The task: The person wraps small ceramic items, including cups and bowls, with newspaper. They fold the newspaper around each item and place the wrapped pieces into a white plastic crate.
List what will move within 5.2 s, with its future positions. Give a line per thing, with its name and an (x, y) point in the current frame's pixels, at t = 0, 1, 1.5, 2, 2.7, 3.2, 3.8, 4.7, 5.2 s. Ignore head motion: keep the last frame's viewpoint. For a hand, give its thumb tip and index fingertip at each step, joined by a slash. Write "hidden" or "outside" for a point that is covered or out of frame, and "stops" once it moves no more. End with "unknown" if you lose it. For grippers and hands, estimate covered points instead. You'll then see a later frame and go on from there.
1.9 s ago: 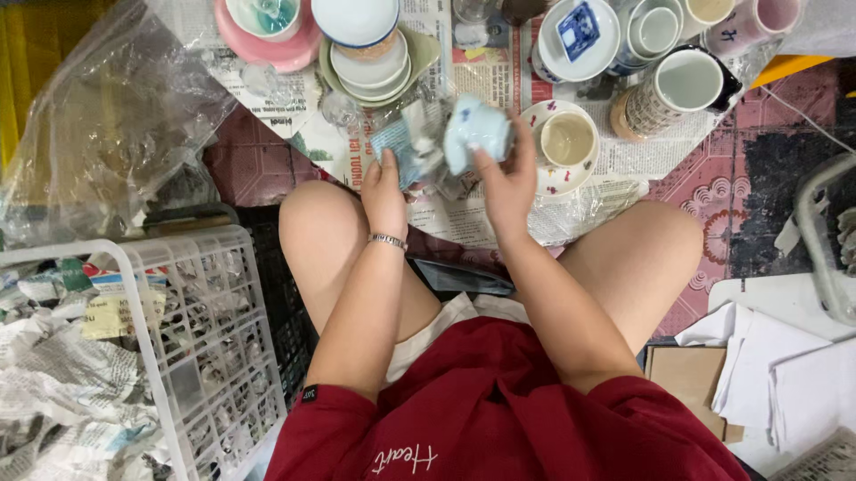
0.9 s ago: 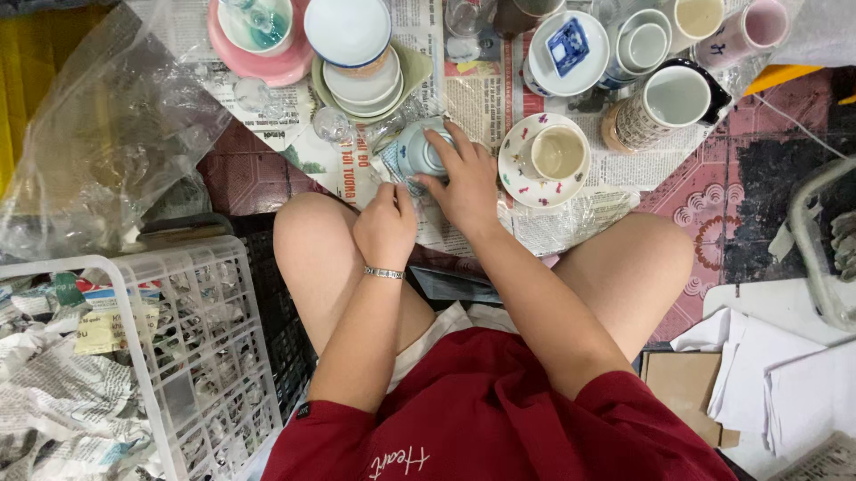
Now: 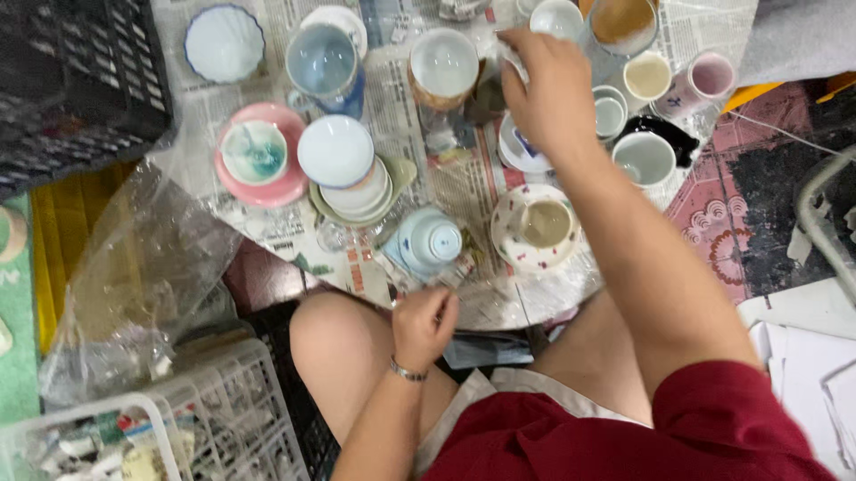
crumpled newspaper sheet: (461, 8) outside (440, 284) (440, 312) (443, 296) (441, 311) (448, 291) (425, 296) (423, 300)
left hand: (452, 297)/(449, 294) (426, 271)/(432, 269) (409, 326)/(407, 256) (427, 320)/(423, 271) (431, 313)/(425, 266) (405, 301)/(422, 265) (422, 300)/(452, 278) (407, 296)/(420, 262) (395, 287)/(424, 267)
right hand: (504, 72)/(504, 40) outside (452, 326)/(451, 309) (457, 334)/(461, 305) (461, 309)/(465, 293) (481, 307)/(484, 303) (466, 346)/(491, 294) (440, 333)/(448, 307) (448, 352)/(449, 336)

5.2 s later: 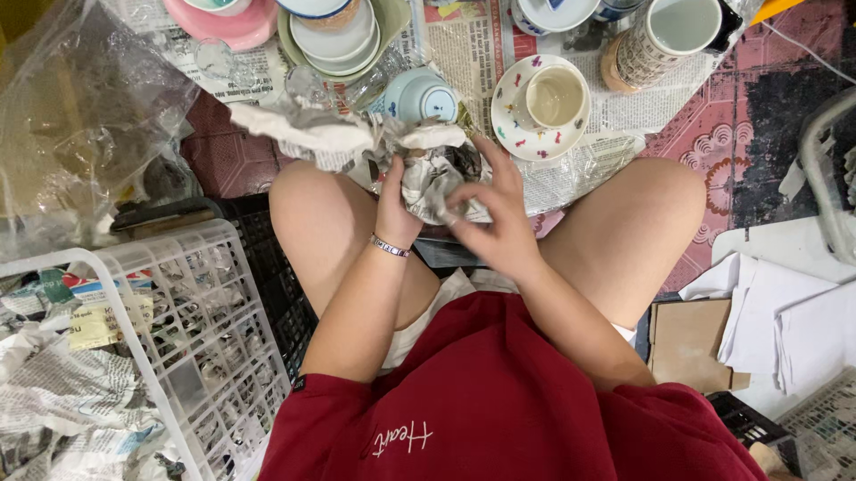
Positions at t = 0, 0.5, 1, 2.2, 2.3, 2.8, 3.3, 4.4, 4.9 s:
crumpled newspaper sheet: (428, 166) (422, 167) (420, 168) (428, 192) (429, 197) (424, 206) (419, 206) (427, 203) (413, 205)
orange-brown cup with white interior: hidden hidden hidden hidden hidden hidden hidden (450, 187) (468, 174)
left hand: (396, 154)/(429, 138) (384, 156)/(423, 146) (374, 163)/(423, 139) (390, 159)/(437, 140) (404, 164)/(440, 141) (439, 165)/(440, 136) (428, 150)/(436, 129) (456, 183)/(458, 164) (453, 185)/(456, 172)
right hand: (450, 220)/(453, 204) (457, 276)/(428, 267) (474, 203)/(475, 174) (458, 261)/(474, 216) (476, 240)/(480, 215) (503, 187)/(507, 195) (467, 233)/(483, 184) (530, 190)/(536, 173) (486, 232)/(480, 210)

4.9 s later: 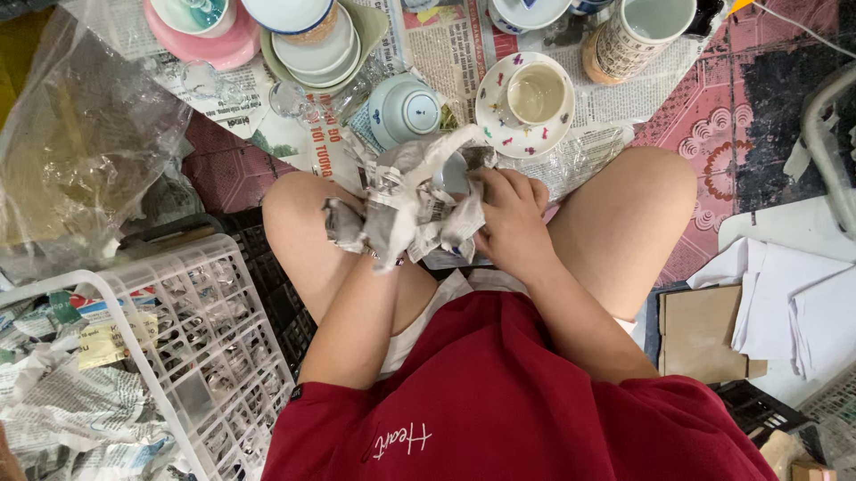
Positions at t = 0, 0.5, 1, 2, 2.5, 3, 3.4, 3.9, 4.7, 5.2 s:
crumpled newspaper sheet: (404, 207) (407, 209) (430, 196) (453, 249) (511, 258) (498, 250) (483, 235) (485, 242) (481, 265) (486, 241)
orange-brown cup with white interior: (457, 174) (455, 181) (559, 79) (544, 110) stops
left hand: (443, 185)/(445, 172) (425, 184)/(425, 174) (412, 182)/(410, 174) (465, 234)/(461, 198) (501, 340)/(498, 268) (461, 258)/(453, 225) (467, 239)/(439, 193) (464, 201)/(457, 199) (480, 230)/(463, 186) (506, 266)/(475, 190)
right hand: (472, 229)/(464, 207) (478, 217)/(476, 202) (565, 118)/(567, 109) (492, 238)/(479, 193) (537, 206)/(524, 201) (535, 206)/(520, 199) (528, 208)/(513, 201) (510, 252)/(535, 180) (502, 243)/(487, 233) (497, 236)/(493, 229)

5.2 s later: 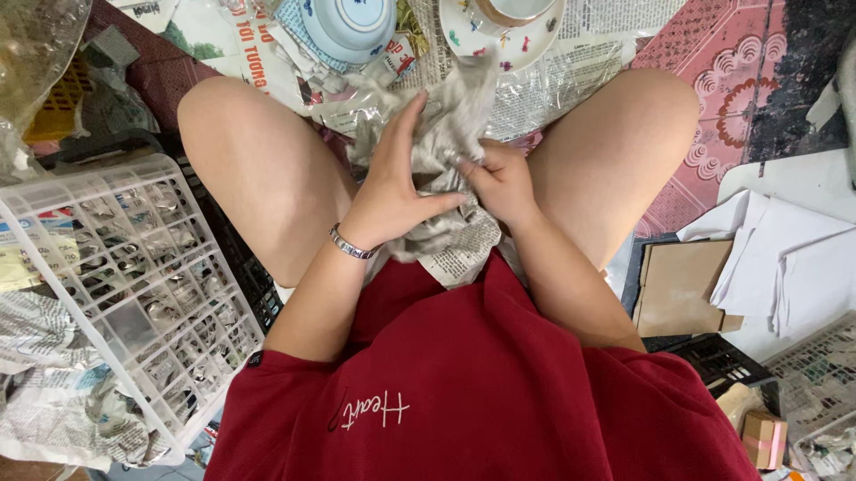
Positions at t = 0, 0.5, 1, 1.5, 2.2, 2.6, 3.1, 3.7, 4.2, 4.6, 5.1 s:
crumpled newspaper sheet: (439, 167) (429, 143) (431, 141) (424, 128) (503, 108) (466, 111) (414, 143) (443, 153) (436, 116) (399, 160) (355, 154)
left hand: (454, 194)/(417, 97) (391, 167)/(372, 105) (408, 196)/(403, 141) (426, 198)/(423, 142) (436, 234)/(400, 148) (366, 176)/(366, 158) (380, 188)/(382, 174) (336, 194)/(332, 126) (386, 231)/(396, 193) (354, 214)/(352, 202) (353, 192)/(345, 167)
right hand: (458, 165)/(455, 157) (497, 133)/(501, 112) (510, 142)/(527, 105) (499, 162)/(523, 111) (553, 112)/(574, 83) (552, 124)/(546, 105) (478, 157)/(462, 121) (550, 114)/(526, 93) (571, 109)/(528, 86) (522, 128)/(512, 113) (482, 152)/(535, 101)

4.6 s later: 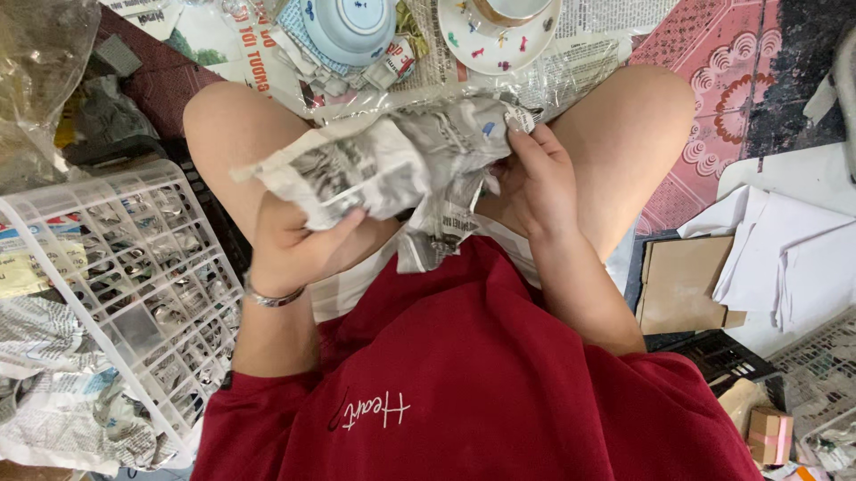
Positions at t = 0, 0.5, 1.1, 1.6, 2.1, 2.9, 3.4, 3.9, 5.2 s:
crumpled newspaper sheet: (399, 163) (357, 158) (401, 152) (464, 108) (452, 113) (491, 111) (444, 171) (461, 172) (443, 180)
left hand: (356, 217)/(354, 205) (355, 195)/(347, 171) (397, 77)/(362, 105) (334, 89)/(259, 4) (403, 148)/(370, 85) (410, 161)/(406, 158) (418, 183)/(414, 132) (423, 200)/(433, 163) (385, 151)/(407, 136)
right hand: (519, 128)/(509, 114) (480, 153)/(531, 102) (425, 188)/(422, 167) (471, 163)/(471, 138) (477, 195)/(468, 142) (505, 147)/(513, 114) (511, 157)/(488, 143) (515, 133)/(512, 113) (510, 168)/(483, 166)

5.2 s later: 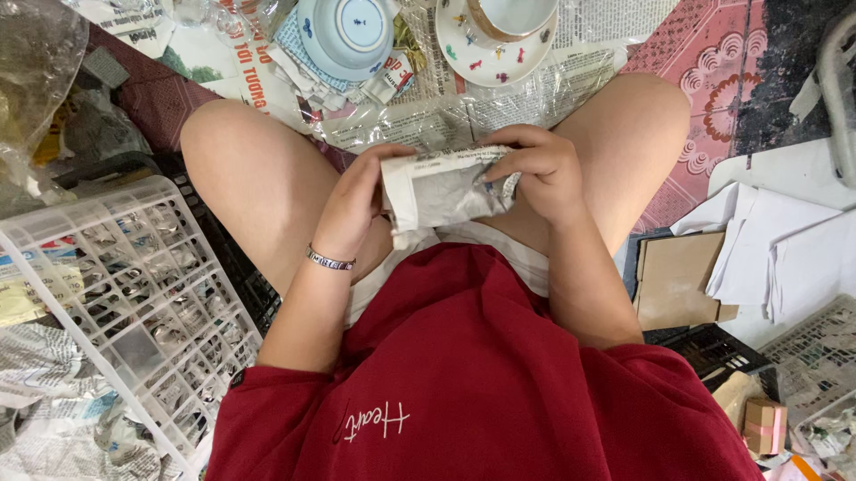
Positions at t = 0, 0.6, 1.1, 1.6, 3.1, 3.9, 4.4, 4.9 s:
light blue ceramic bowl: (345, 32) (345, 32) (345, 32) (345, 32) (345, 32) (345, 32) (345, 32) outside
crumpled newspaper sheet: (448, 190) (428, 165) (443, 227) (446, 159) (438, 181) (428, 163) (358, 129) (312, 27)
left hand: (389, 162)/(410, 146) (383, 172)/(378, 153) (428, 224)/(437, 214) (431, 189)/(394, 123) (416, 162)/(418, 140) (429, 178)/(414, 130) (336, 130)/(328, 109) (286, 41)/(295, 36)
right hand: (514, 176)/(487, 175) (502, 169)/(491, 159) (438, 237)/(417, 185) (462, 185)/(459, 170) (449, 206)/(443, 144) (443, 183)/(450, 138) (409, 123)/(407, 84) (371, 43)/outside

